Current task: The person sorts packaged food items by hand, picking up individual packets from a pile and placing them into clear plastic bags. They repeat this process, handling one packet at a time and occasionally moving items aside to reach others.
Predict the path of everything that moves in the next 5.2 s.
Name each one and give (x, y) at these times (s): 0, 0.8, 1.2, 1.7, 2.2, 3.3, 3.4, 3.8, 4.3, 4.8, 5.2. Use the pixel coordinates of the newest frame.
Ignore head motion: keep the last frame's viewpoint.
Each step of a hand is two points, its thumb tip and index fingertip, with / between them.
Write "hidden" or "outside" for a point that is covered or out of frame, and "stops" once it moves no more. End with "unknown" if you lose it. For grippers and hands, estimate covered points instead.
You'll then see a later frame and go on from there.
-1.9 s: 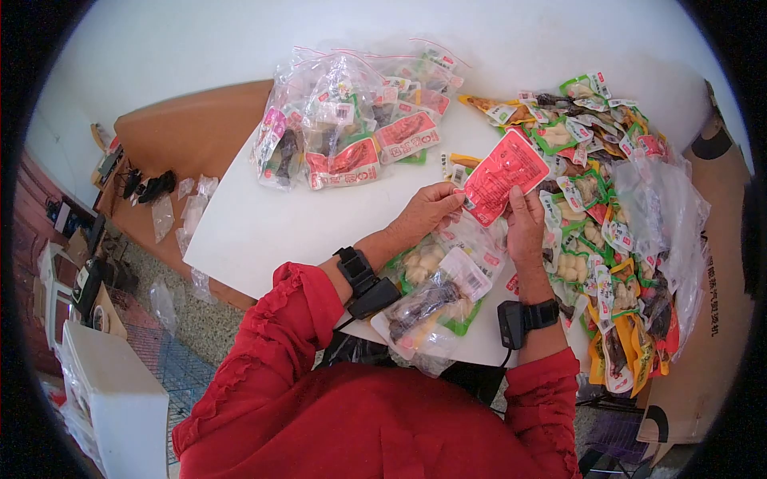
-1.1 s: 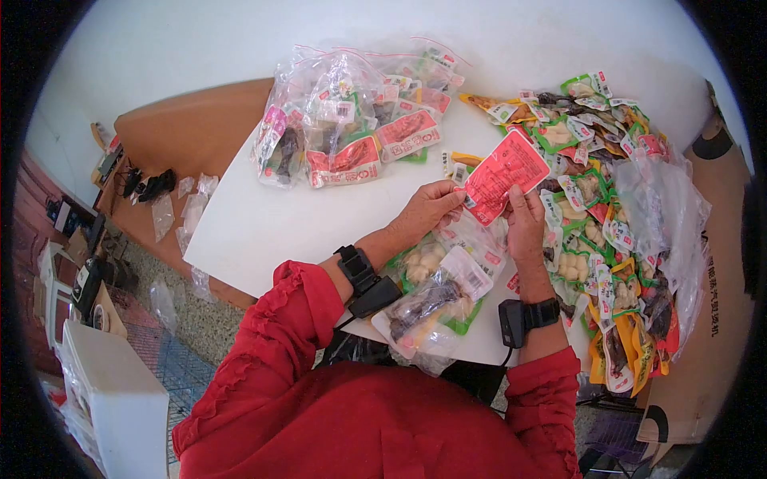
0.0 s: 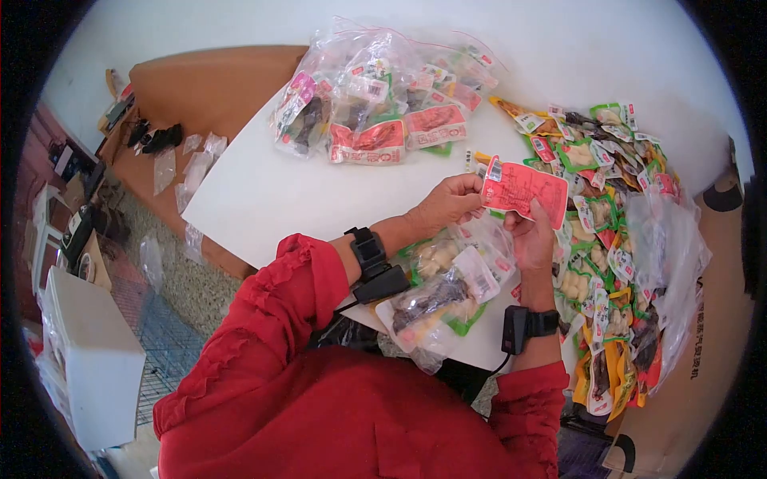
red snack packet: (525, 192) (524, 191) (524, 190) (526, 188) (465, 253) (421, 260) (409, 230) (372, 7) (383, 54) (378, 47) (397, 51)
clear zip bag filled with snacks: (446, 285) (446, 285) (445, 282) (442, 283) (444, 277) (428, 237) (419, 202) outside (386, 47) (374, 43) (394, 50)
left hand: (486, 199)/(485, 199) (486, 203)/(488, 196) (488, 196)/(484, 196) (493, 212)/(492, 207) (524, 216)/(520, 204) (426, 212)/(433, 197) (415, 162)/(420, 158) outside (381, 26)/(364, 17) (379, 68)/(383, 53) (414, 65)/(420, 47)

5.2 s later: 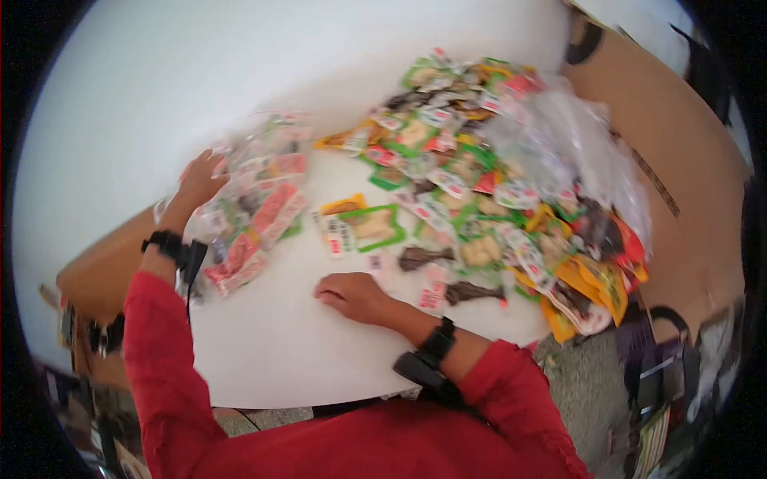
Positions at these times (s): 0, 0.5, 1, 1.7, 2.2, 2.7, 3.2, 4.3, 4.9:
red snack packet: (221, 164) (198, 169) stops
clear zip bag filled with snacks: (218, 165) (200, 164) stops
empty clear zip bag: hidden (572, 167) (556, 155) (433, 193) (318, 311) (299, 352) (291, 339) (337, 350) (337, 347)
green and white snack packet: (364, 229) (364, 229) (364, 229) (364, 229) (364, 229) (364, 229) (364, 229) (364, 205) (328, 244)
left hand: (227, 178)/(224, 157) (463, 266)/(480, 240) (547, 210)/(546, 193) (350, 249)/(341, 248) (313, 386)/(307, 378) (311, 280)/(315, 267) (321, 299)/(321, 293) (348, 264)/(345, 265) (316, 244)/(323, 238)
right hand: (326, 297)/(324, 294) (327, 290)/(321, 284) (328, 289)/(320, 286) (344, 258)/(334, 262) (376, 222)/(347, 230) (342, 263)/(340, 266) (336, 270)/(338, 278) (370, 206)/(379, 197) (337, 243)/(337, 245)

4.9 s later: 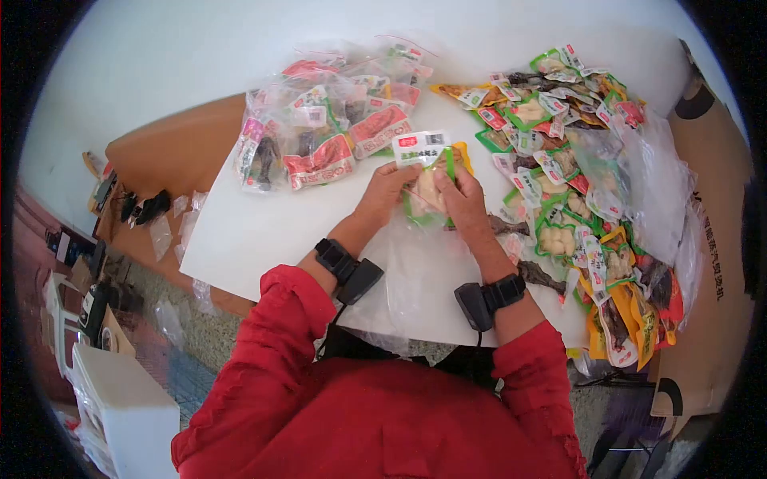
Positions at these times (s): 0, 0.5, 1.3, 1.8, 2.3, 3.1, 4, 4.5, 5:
green and white snack packet: (425, 175) (428, 189) (430, 190) (428, 190) (430, 191) (430, 190) (442, 183) (441, 182) (448, 179)
left hand: (418, 167)/(425, 166) (419, 166)/(426, 168) (421, 170)/(427, 169) (407, 154)/(425, 164) (415, 163)/(427, 170) (419, 167)/(428, 171) (427, 176)/(434, 184) (426, 175)/(433, 182) (429, 188)/(440, 179)
right hand: (441, 173)/(438, 176) (433, 180)/(434, 184) (442, 173)/(445, 182) (441, 174)/(445, 179) (441, 174)/(441, 178) (442, 175)/(441, 175) (458, 164)/(456, 178) (458, 165)/(457, 180) (466, 163)/(460, 175)

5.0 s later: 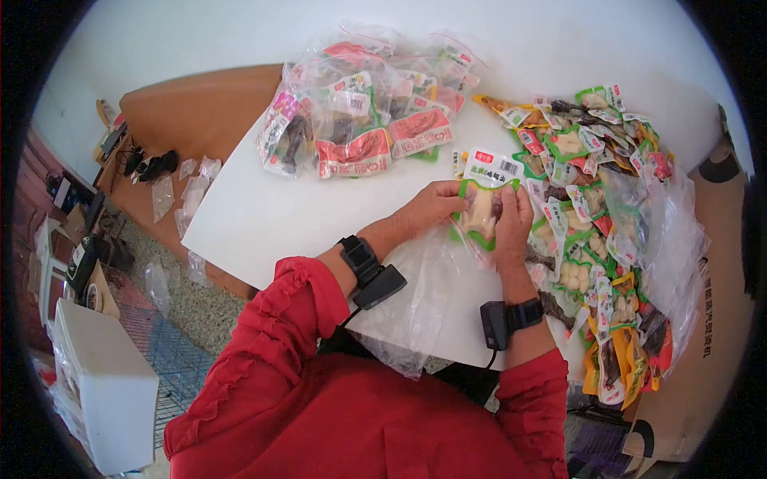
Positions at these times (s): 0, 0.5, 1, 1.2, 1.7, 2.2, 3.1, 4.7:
green and white snack packet: (485, 198) (492, 197) (493, 197) (491, 193) (484, 181) (474, 198) (473, 217) (478, 219)
left hand: (469, 205)/(479, 197) (475, 221)/(485, 203) (480, 226)/(492, 197) (480, 223)/(492, 192) (476, 198)/(477, 190) stops
right hand: (510, 188)/(501, 197) (516, 187)/(508, 197) (515, 186)/(509, 197) (505, 188)/(505, 193) (489, 193)/(494, 180) (496, 188)/(496, 181) (489, 192)/(481, 185) (511, 186)/(491, 185)

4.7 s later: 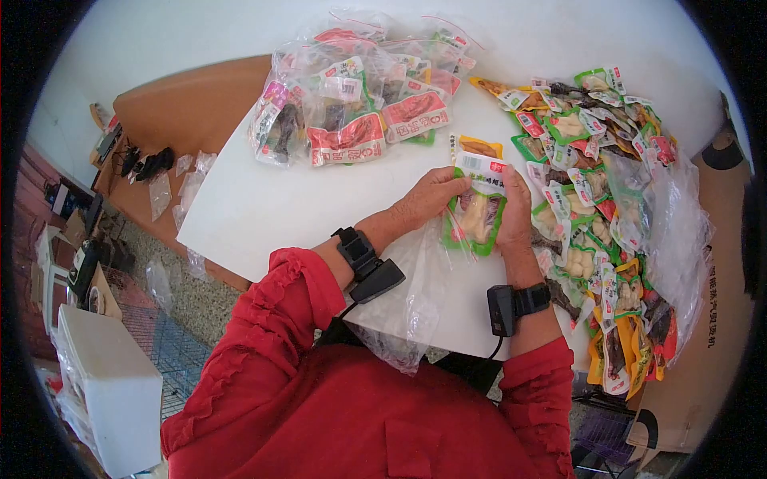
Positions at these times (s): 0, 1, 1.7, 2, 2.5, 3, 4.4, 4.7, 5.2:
left hand: (470, 179)/(475, 188) (466, 197)/(479, 188) (470, 189)/(475, 181) (469, 190)/(474, 184) (469, 175)/(476, 182) stops
right hand: (510, 169)/(490, 169) (512, 169)/(492, 168) (482, 181)/(481, 167) (481, 186)/(477, 171) stops

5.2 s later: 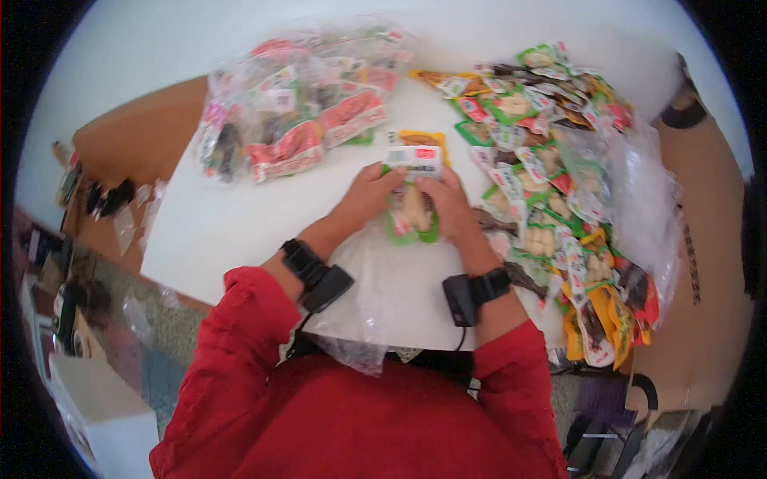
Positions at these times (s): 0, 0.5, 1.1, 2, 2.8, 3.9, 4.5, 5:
empty clear zip bag: (366, 293) (372, 286) (374, 276) (368, 287) stops
left hand: (406, 170)/(412, 177) (404, 171)/(411, 173) (402, 167)/(412, 173) (403, 164)/(407, 173) (404, 172)/(407, 173) (383, 147)/(403, 169) (397, 157)/(404, 165) (399, 163)/(404, 161)
right hand: (420, 179)/(414, 167) (419, 181)/(412, 167) (418, 172)/(410, 168) (432, 163)/(422, 167) (433, 165)/(421, 166) (420, 173)/(412, 165) (425, 172)/(414, 165) (420, 184)/(411, 163)

